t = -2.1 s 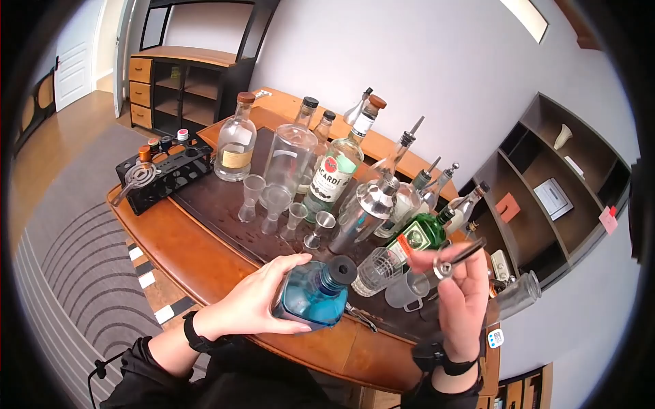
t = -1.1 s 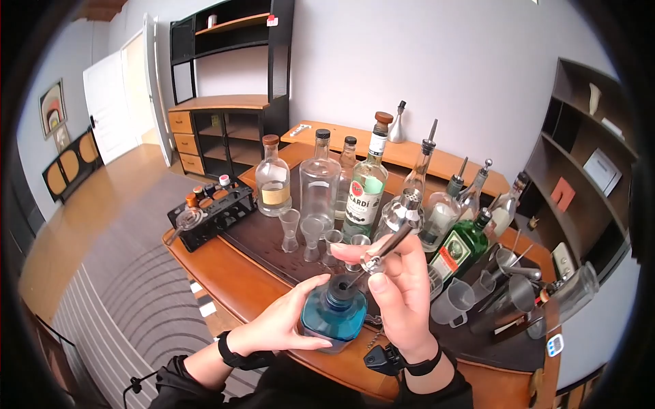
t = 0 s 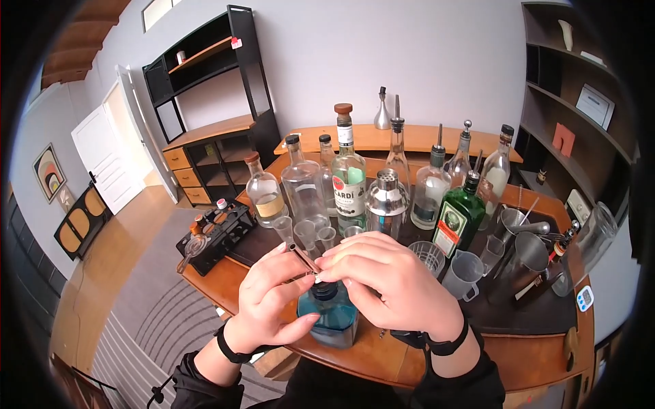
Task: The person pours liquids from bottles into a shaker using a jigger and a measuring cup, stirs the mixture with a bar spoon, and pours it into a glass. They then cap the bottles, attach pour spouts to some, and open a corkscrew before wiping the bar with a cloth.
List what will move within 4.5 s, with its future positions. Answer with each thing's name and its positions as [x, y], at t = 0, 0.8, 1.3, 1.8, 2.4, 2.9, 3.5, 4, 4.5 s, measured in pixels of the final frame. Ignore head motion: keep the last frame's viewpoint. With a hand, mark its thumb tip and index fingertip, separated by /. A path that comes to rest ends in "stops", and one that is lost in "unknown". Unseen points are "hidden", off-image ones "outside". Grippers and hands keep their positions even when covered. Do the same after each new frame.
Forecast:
blue glass bottle: [329, 315] [329, 308] [263, 270] [245, 229] [256, 232] stops
metal pour spout: [312, 266] [312, 269] [220, 221] [221, 181] [228, 180] stops
silver folding corkscrew: [388, 316] [388, 316] [390, 311] [391, 308] [413, 267] [427, 283] [436, 295] [452, 285] [444, 272]
left hand: [319, 312]/[312, 282] [325, 339]/[295, 269] [272, 288]/[248, 253] [250, 233]/[229, 216] [386, 270]/[390, 259] [408, 288]/[400, 283] [430, 299]/[429, 286] [434, 282]/[440, 280] [427, 274]/[426, 279]
right hand: [350, 277]/[331, 277] [395, 282]/[385, 271] [410, 323]/[413, 313] [405, 319]/[413, 311] [436, 293]/[446, 280] [443, 295]/[442, 283] [434, 310]/[444, 288] [434, 308]/[448, 267] [443, 293]/[454, 301]

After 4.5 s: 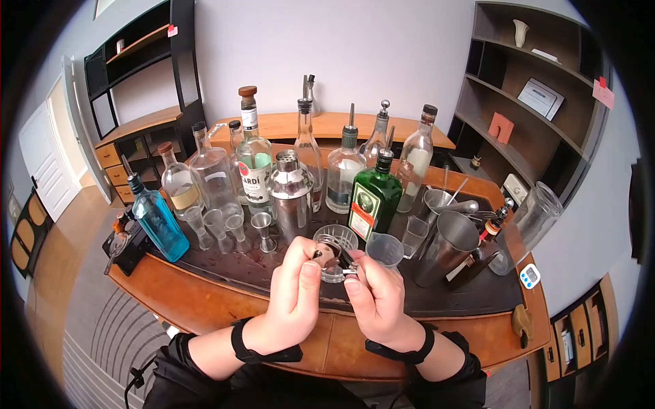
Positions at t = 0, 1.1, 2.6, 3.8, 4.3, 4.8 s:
silver folding corkscrew: [337, 255] [344, 242] [319, 245] [306, 255] [298, 242] [301, 240]
left hand: [314, 257]/[321, 263] [329, 230]/[362, 223] [312, 243]/[336, 227] [292, 242]/[318, 226] [290, 238]/[289, 221] [291, 238]/[295, 223]
right hand: [339, 278]/[357, 287] [346, 251]/[333, 265] [321, 305]/[311, 266] [314, 323]/[332, 298] [330, 296]/[334, 273] [338, 291]/[338, 267]

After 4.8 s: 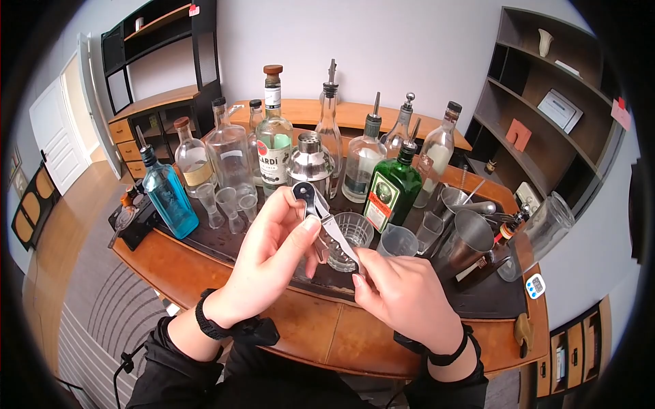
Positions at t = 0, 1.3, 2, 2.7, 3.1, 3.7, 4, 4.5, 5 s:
silver folding corkscrew: [325, 222] [339, 241] [329, 269] [326, 302] [331, 308] [339, 287] [340, 284] [345, 281] [343, 277]
left hand: [314, 220]/[318, 204] [290, 265]/[301, 252] [313, 281]/[310, 260] [301, 290]/[303, 277] [317, 297]/[309, 276] [316, 296]/[310, 269] [312, 302]/[312, 263] [313, 276]/[321, 270] [314, 272]/[320, 266]
right hand: [354, 280]/[358, 254] [415, 272]/[402, 248] [373, 291]/[355, 271] [328, 319]/[344, 306] [330, 323]/[349, 310] [352, 313]/[360, 306] [360, 303]/[353, 269] [357, 294]/[354, 277] [354, 291]/[354, 273]

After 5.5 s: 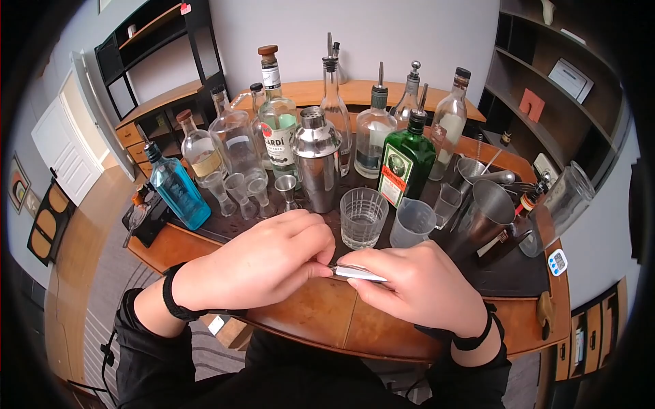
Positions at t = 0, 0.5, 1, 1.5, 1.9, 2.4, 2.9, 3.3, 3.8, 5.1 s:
silver folding corkscrew: [343, 271] [338, 256] [335, 237] [339, 236] [336, 241] [338, 241] [334, 245] [328, 249] [330, 254] [322, 250]
left hand: [323, 272]/[321, 258] [324, 250]/[310, 241] [299, 218]/[310, 208] [307, 245]/[320, 198] [308, 252]/[332, 218] [301, 240]/[335, 225] [279, 230]/[323, 231] [290, 238]/[320, 236] [290, 244]/[325, 243] [290, 246]/[318, 237]
right hand: [358, 284]/[356, 270] [357, 277]/[356, 259] [362, 259]/[360, 245] [366, 253]/[362, 246] [363, 255]/[354, 243] [398, 226]/[381, 226] [400, 219]/[378, 227] [401, 222]/[375, 230] [394, 257]/[389, 235] [388, 252]/[392, 226]

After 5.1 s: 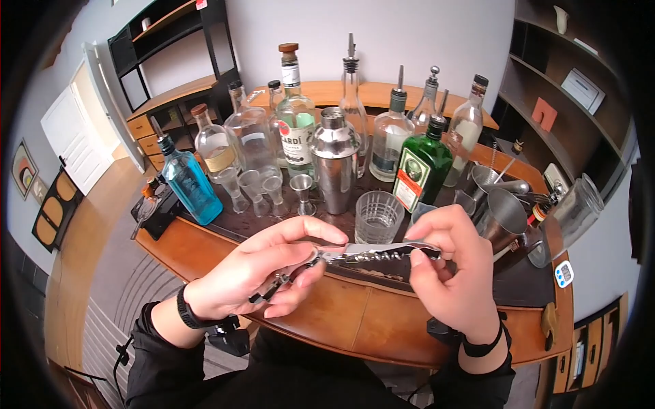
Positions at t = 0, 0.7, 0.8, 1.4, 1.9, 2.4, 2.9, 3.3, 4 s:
silver folding corkscrew: [343, 253] [344, 260] [348, 257] [356, 223] [368, 216] [370, 213] [359, 253] [388, 241] [397, 176]
left hand: [311, 247]/[338, 239] [320, 237]/[348, 239] [317, 226]/[348, 237] [300, 247]/[292, 225] [289, 242]/[300, 222] [283, 246]/[305, 222] [317, 266]/[325, 231] [365, 248]/[360, 215] [344, 171]/[358, 163]
right hand: [409, 257]/[414, 232] [379, 252]/[360, 280] [386, 247]/[366, 277] [392, 237]/[363, 272] [403, 237]/[368, 269] [400, 248]/[373, 253] [396, 281]/[390, 255] [409, 257]/[402, 230] [416, 214]/[390, 221]

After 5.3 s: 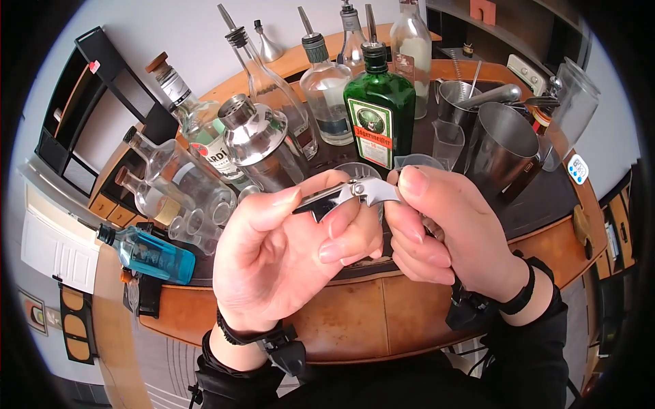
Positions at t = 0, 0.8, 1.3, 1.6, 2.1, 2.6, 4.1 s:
silver folding corkscrew: [375, 191] [388, 188] [390, 189] [399, 193] [403, 195] [396, 188] [406, 157]
left hand: [261, 176]/[329, 219] [264, 188]/[370, 240] [270, 192]/[359, 225] [298, 231]/[361, 260] [335, 256]/[371, 247] [307, 209]/[318, 213] [385, 240]/[358, 250]
right hand: [409, 162]/[419, 238] [419, 152]/[430, 233] [423, 154]/[425, 235] [429, 144]/[436, 229] [430, 147]/[436, 228] [425, 153]/[413, 230] [421, 146]/[366, 168]

